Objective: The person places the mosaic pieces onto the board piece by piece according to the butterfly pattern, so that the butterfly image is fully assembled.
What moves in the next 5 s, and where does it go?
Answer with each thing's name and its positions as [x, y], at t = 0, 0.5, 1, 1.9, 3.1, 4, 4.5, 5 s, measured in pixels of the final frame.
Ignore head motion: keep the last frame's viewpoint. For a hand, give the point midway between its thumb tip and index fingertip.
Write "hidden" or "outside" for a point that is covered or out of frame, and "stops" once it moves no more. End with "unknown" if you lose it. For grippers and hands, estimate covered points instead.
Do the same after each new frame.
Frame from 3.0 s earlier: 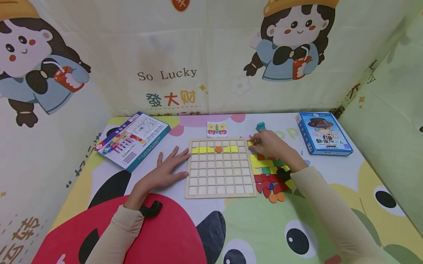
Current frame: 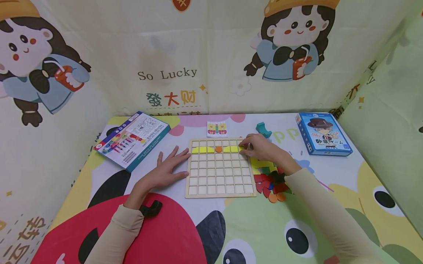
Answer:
yellow square mosaic tile: hidden [259, 147] [260, 147] [244, 147] [195, 156] stops
right hand: [240, 151] [258, 144] [261, 148] [244, 150] [194, 159] [240, 152] [271, 158] [277, 157]

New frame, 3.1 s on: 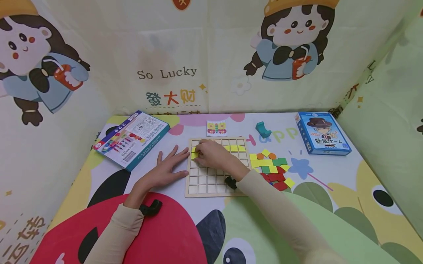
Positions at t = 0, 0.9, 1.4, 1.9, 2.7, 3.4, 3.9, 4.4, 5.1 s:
orange round mosaic tile: [272, 156] hidden hidden [277, 154] [285, 150] [227, 151] [206, 152] [203, 155] [202, 156]
right hand: [193, 159] [239, 151] [270, 157] [277, 156] [280, 156] [224, 155] [202, 158] [200, 158] [207, 157]

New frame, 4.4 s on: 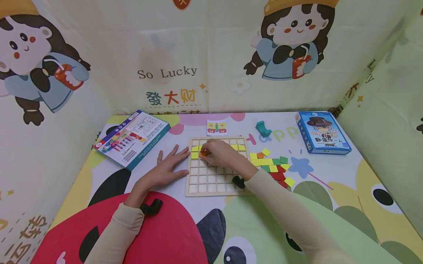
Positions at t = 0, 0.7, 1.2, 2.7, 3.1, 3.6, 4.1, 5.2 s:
yellow square mosaic tile: [266, 152] [266, 152] hidden [237, 151] [214, 153] [210, 154] stops
right hand: [200, 158] [207, 156] [251, 150] [240, 154] [217, 157] [212, 158] [214, 157] [281, 161]

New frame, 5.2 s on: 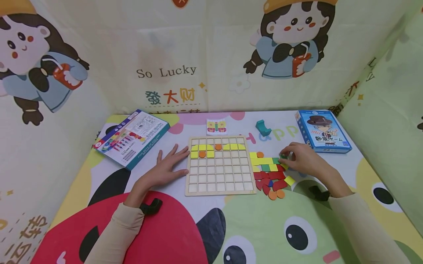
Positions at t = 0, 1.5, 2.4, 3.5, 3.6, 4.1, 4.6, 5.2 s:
green square mosaic tile: [283, 158] [277, 152] [225, 154] [218, 154] stops
right hand: [281, 160] [281, 156] [227, 157] [223, 155] [231, 153] [254, 161] [257, 165] [257, 164]

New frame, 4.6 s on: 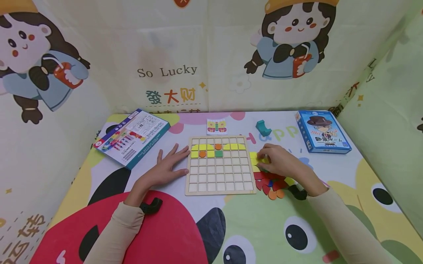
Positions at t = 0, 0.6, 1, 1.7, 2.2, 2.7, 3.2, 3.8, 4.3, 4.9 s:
yellow square mosaic tile: [254, 161] [255, 161] [253, 158] [229, 154] stops
orange round mosaic tile: hidden hidden hidden hidden hidden hidden [259, 152] [256, 149] [237, 154] [235, 153]
right hand: [257, 165] [257, 164] [255, 162] [231, 157] [228, 156] [251, 149] [260, 155] [258, 153] [237, 157] [235, 157]

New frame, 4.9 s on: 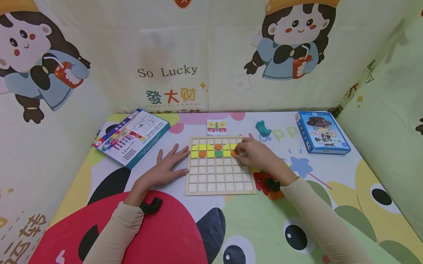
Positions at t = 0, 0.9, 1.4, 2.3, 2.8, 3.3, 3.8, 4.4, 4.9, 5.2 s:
yellow square mosaic tile: hidden [253, 153] [253, 151] [243, 152] stops
yellow mosaic tile: [256, 169] [256, 169] [256, 169] [256, 169] [256, 169] [256, 169] [256, 169] [254, 168] [253, 164] [253, 160]
right hand: [235, 157] [255, 156] [255, 156] [246, 155] [245, 157] [246, 157] [255, 170] [254, 171] [254, 166] [254, 165]

